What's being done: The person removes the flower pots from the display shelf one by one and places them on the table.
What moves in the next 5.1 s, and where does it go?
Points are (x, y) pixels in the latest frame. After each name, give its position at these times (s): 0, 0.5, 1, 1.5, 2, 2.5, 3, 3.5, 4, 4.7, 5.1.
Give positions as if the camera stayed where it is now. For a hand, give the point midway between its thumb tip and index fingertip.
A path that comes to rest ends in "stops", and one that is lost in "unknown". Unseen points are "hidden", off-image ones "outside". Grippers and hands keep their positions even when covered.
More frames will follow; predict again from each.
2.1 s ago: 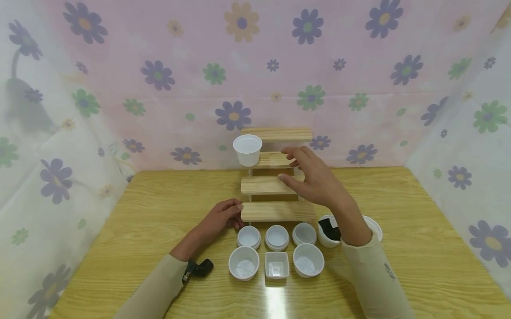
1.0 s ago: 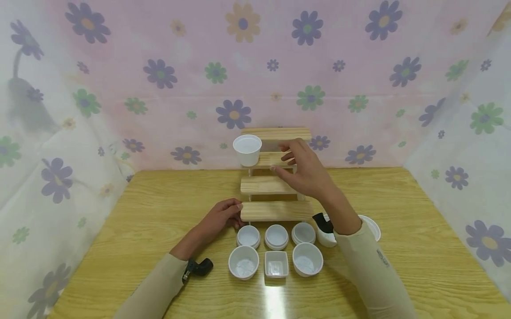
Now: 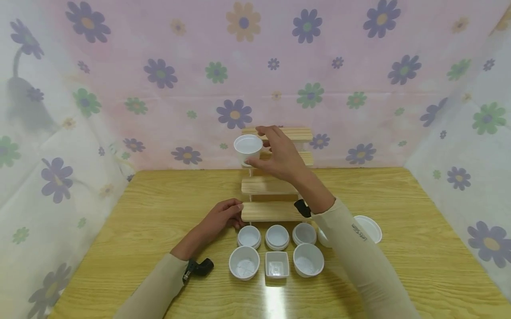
white round plastic flower pot: (248, 149) (248, 149) (248, 148) (252, 149) (256, 153) (262, 161) (272, 167) (280, 172) (288, 176) (297, 184) (308, 192)
right hand: (246, 145) (245, 145) (244, 145) (248, 147) (253, 150) (259, 158) (269, 165) (276, 171) (284, 176) (293, 182) (303, 192)

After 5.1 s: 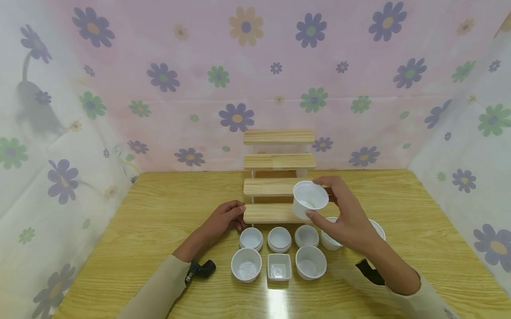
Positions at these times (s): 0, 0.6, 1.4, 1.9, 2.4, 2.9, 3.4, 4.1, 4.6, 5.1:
white round plastic flower pot: (310, 199) (324, 212) (342, 229) (350, 246) (353, 259) (348, 263) (347, 266) (350, 269) (363, 272) (375, 272)
right hand: (305, 199) (317, 208) (335, 229) (340, 248) (341, 259) (338, 264) (337, 269) (340, 272) (352, 273) (364, 277)

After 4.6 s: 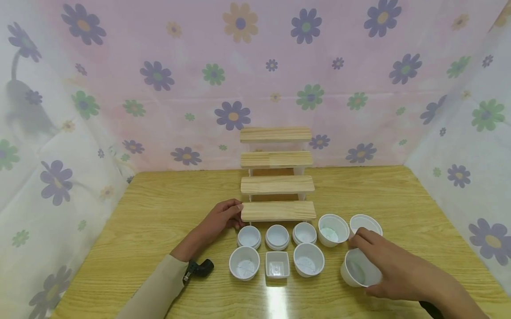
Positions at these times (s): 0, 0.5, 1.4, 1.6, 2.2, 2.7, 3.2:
white round plastic flower pot: (360, 268) (372, 268) (396, 258) (399, 250) (399, 230) (395, 227) (393, 227)
right hand: (350, 269) (362, 273) (385, 262) (388, 253) (387, 230) (383, 225) (380, 226)

